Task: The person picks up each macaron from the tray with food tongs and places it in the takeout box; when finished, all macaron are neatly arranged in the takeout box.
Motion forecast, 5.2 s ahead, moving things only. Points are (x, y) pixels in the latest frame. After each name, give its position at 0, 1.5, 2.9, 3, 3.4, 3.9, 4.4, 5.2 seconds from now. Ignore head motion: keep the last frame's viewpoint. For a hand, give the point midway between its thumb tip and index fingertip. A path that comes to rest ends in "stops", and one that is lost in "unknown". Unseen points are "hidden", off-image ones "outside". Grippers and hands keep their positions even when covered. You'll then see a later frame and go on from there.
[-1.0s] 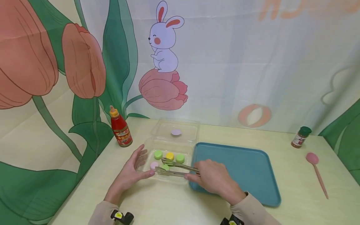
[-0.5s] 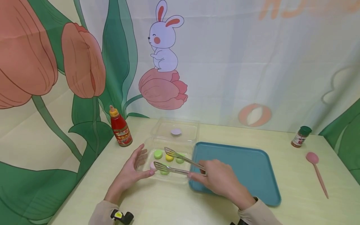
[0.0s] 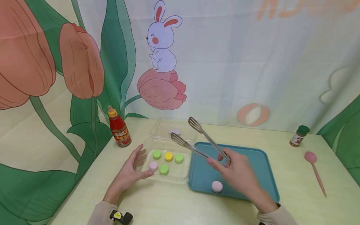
metal food tongs: (206, 147) (245, 184) (245, 183) (245, 183) (244, 180) (237, 172) (212, 167) (196, 169)
pink macaron: (217, 186) (217, 186) (223, 172) (223, 172) (223, 168) (214, 160) (189, 158) (176, 169)
right hand: (211, 158) (251, 190) (250, 189) (250, 189) (252, 189) (247, 181) (226, 174) (204, 172)

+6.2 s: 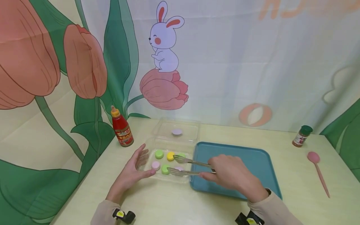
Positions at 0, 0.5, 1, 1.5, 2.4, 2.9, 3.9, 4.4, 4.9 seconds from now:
metal food tongs: (197, 167) (210, 144) (263, 135) (303, 147) (298, 169) (295, 174) stops
right hand: (205, 172) (217, 156) (256, 148) (291, 153) (293, 170) (292, 175) (286, 163) (253, 142) (217, 135)

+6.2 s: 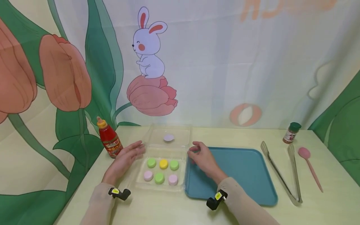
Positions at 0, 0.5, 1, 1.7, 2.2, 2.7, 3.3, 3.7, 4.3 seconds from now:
clear hinged takeout box: (165, 159) (164, 156) (161, 156) (160, 168) stops
left hand: (145, 142) (143, 142) (142, 142) (141, 147) (142, 145) (134, 153) (133, 168) stops
right hand: (190, 144) (189, 144) (188, 145) (188, 148) (185, 163) (184, 166) (184, 168) stops

